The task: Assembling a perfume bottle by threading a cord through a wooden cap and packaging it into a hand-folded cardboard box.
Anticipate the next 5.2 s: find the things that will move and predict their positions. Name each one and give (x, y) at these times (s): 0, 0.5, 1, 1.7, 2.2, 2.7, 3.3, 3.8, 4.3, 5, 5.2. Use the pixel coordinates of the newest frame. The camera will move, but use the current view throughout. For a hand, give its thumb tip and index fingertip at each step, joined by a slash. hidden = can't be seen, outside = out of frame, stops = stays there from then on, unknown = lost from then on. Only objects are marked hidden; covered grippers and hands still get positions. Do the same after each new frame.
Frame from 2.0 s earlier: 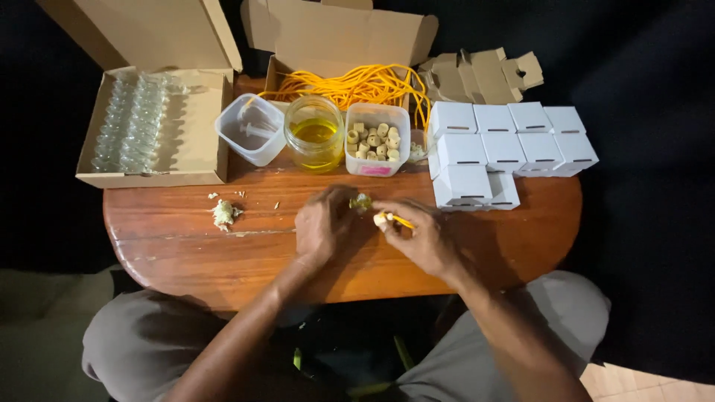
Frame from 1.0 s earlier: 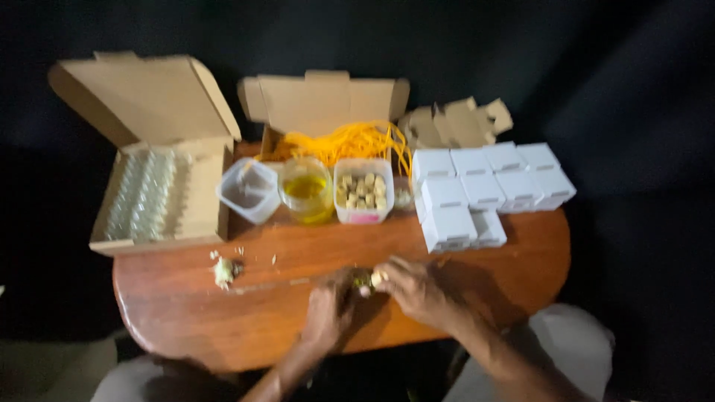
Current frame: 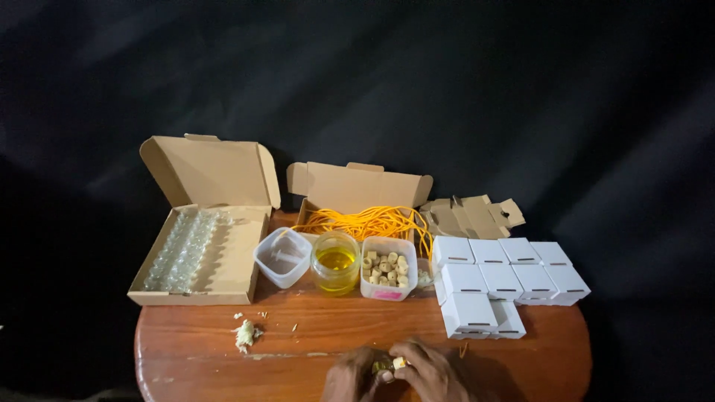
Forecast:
small glass perfume bottle: (381, 366) (378, 368) (377, 367) (377, 367) (378, 364) (381, 374) (372, 363) (367, 352) (391, 347) (372, 329) (368, 324)
wooden cap with orange cord: (400, 363) (397, 363) (396, 365) (394, 367) (393, 368) (393, 375) (388, 362) (385, 352) (396, 363) (393, 354) (374, 336)
left hand: (389, 371)/(387, 357) (382, 372)/(384, 362) (388, 379)/(380, 367) (381, 371)/(382, 363) (383, 368)/(387, 365) (395, 385)/(383, 397) (390, 375)/(385, 362) (380, 359)/(376, 343) (393, 368)/(395, 357) (394, 370)/(392, 354) (374, 347)/(371, 335)
right hand: (393, 374)/(393, 372) (396, 369)/(390, 351) (391, 378)/(389, 352) (398, 374)/(391, 357) (391, 374)/(389, 360) (385, 385)/(402, 379) (402, 364)/(399, 353) (415, 353)/(413, 355) (403, 361)/(397, 360) (410, 348)/(413, 359) (421, 337)/(429, 349)

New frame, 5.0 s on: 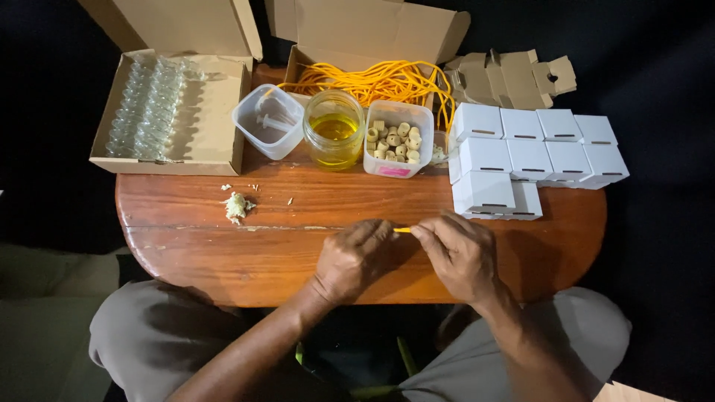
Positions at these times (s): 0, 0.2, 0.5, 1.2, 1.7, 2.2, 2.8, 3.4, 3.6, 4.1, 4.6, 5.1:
small glass perfume bottle: (375, 203) (370, 199) (363, 192) (357, 190) (359, 182) stops
wooden cap with orange cord: (397, 230) (376, 210) (367, 182) (358, 183) (359, 177) stops
white and brown folding cardboard box: (513, 78) (513, 78) (513, 78) (513, 78) (513, 78) (513, 78) (513, 78) (513, 78) (510, 79) (511, 80) (524, 51) (578, 19)
left hand: (396, 245)/(395, 229) (376, 222)/(373, 210) (364, 189)/(363, 179) (363, 190)/(360, 178) (366, 196)/(354, 167) (346, 246)/(330, 208) stops
right hand: (417, 226)/(419, 236) (430, 215)/(438, 227) (450, 208)/(448, 219) (405, 214)/(403, 201) (425, 204)/(420, 191) (460, 187)/(455, 183) (487, 86)/(495, 72) (492, 101)/(504, 92) (495, 100)/(502, 99) (531, 88)/(529, 101) (567, 63)/(561, 63) (604, 60)/(606, 42)

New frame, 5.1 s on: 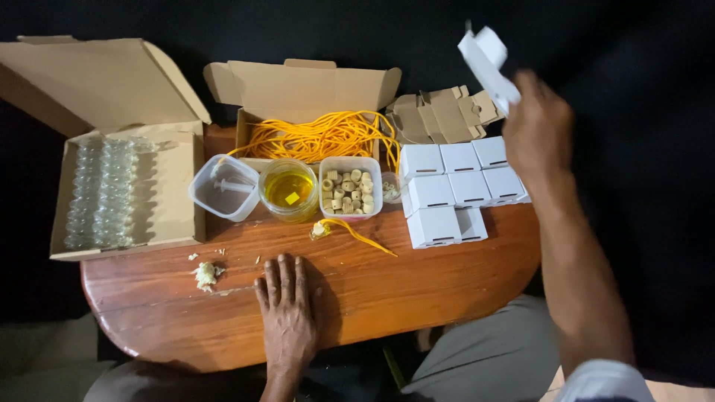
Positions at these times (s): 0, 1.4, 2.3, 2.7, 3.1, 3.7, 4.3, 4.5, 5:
white and brown folding cardboard box: (489, 69) (334, 310) (339, 327) (340, 327) (339, 326) (340, 325) (341, 328) stops
left hand: (317, 292)/(298, 259) (311, 296)/(313, 273) (324, 303)/(313, 275) (334, 297)/(322, 275) (332, 297)/(320, 277) (327, 301)/(318, 276) (331, 293)/(327, 284) stops
right hand: (514, 105)/(513, 91) (357, 280)/(347, 272) (359, 282)/(344, 274) (365, 284)/(353, 255) (360, 286)/(348, 261) (357, 286)/(346, 271) (361, 288)/(348, 260) (360, 290)/(346, 257) (337, 309)/(328, 265)

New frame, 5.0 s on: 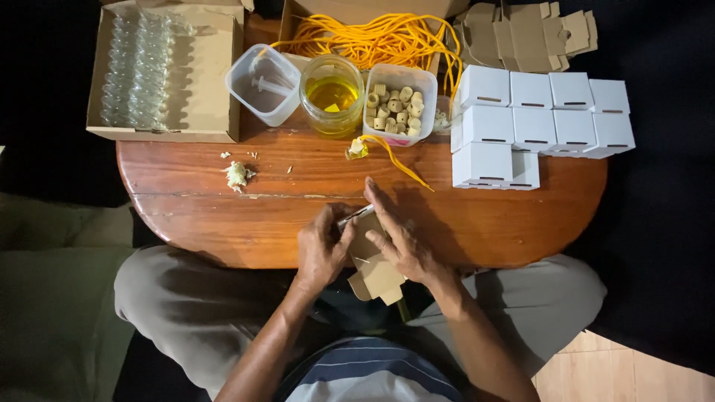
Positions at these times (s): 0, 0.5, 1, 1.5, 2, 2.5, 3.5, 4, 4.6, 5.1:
small glass perfume bottle: (356, 153) (356, 153) (356, 153) (352, 154) (368, 176) (350, 214) stops
wooden cap with orange cord: (357, 145) (357, 145) (357, 145) (357, 147) (380, 173) (364, 205) (355, 203) (347, 197) (351, 198) (353, 200)
white and brown folding cardboard box: (372, 252) (375, 250) (374, 251) (377, 238) (377, 235) (372, 233) (376, 226) (370, 212) (369, 215) (370, 218)
left hand: (358, 221)/(357, 209) (349, 220)/(358, 205) (348, 221)/(356, 203) (344, 214)/(349, 196) (342, 214)/(345, 194) (336, 206)/(342, 191) (342, 209)/(342, 190) (339, 210)/(337, 189) (335, 204)/(336, 186) (339, 204)/(340, 188)
right hand: (365, 233)/(363, 187) (368, 255)/(354, 204) (356, 265)/(356, 197) (366, 172)/(349, 157) (385, 177)/(366, 167) (361, 215)/(361, 199) (388, 203)/(380, 189) (348, 212)/(337, 201) (390, 228)/(379, 221) (389, 222)/(373, 220)

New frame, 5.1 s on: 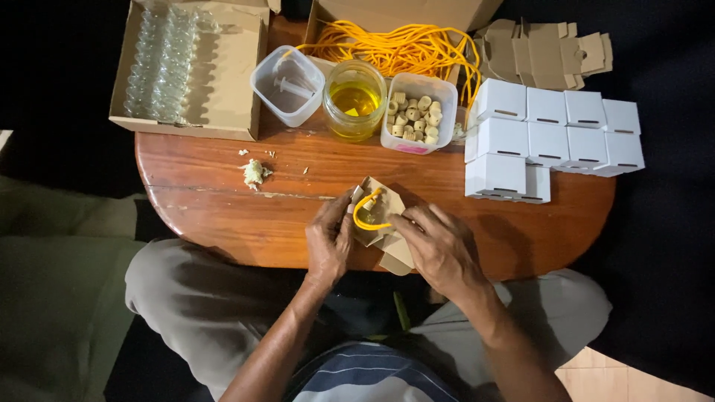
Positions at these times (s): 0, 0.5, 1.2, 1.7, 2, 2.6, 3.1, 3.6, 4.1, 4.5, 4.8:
white and brown folding cardboard box: (384, 221) (377, 223) (377, 209) (376, 218) (373, 223) stops
left hand: (355, 205)/(357, 189) (354, 206)/(359, 192) (350, 207)/(345, 178) (353, 210)/(352, 185) (351, 214)/(353, 182) (350, 206)/(355, 186) (361, 210)/(358, 184) (357, 207)/(357, 189) (353, 207)/(353, 187) stops
right hand: (404, 226)/(389, 222) (373, 210)/(365, 211) (381, 228)/(393, 179) (369, 211)/(378, 171) (368, 205)/(364, 189) (362, 224)/(357, 186) (362, 222)/(357, 186) (363, 222)/(370, 190) (367, 210)/(362, 200) (362, 212)/(358, 210) (375, 217)/(369, 198)

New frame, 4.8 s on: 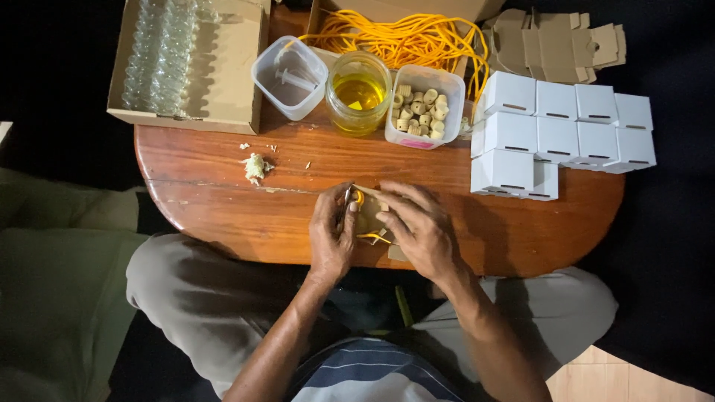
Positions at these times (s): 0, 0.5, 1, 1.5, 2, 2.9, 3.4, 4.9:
white and brown folding cardboard box: (375, 221) (379, 220) (377, 221) (381, 223) (384, 223) (377, 222) (371, 220) (354, 223)
left hand: (354, 203)/(352, 184) (353, 202)/(352, 186) (353, 202)/(352, 191) (344, 201)/(345, 187) (343, 203)/(343, 188) (357, 206)/(360, 190) (364, 211)/(363, 190) (332, 222)/(357, 191)
right hand: (378, 215)/(372, 196) (383, 225)/(373, 225) (390, 212)/(389, 197) (412, 217)/(407, 202) (391, 256)/(403, 208) (363, 255)/(384, 198) (369, 247)/(379, 196) (341, 254)/(351, 206)

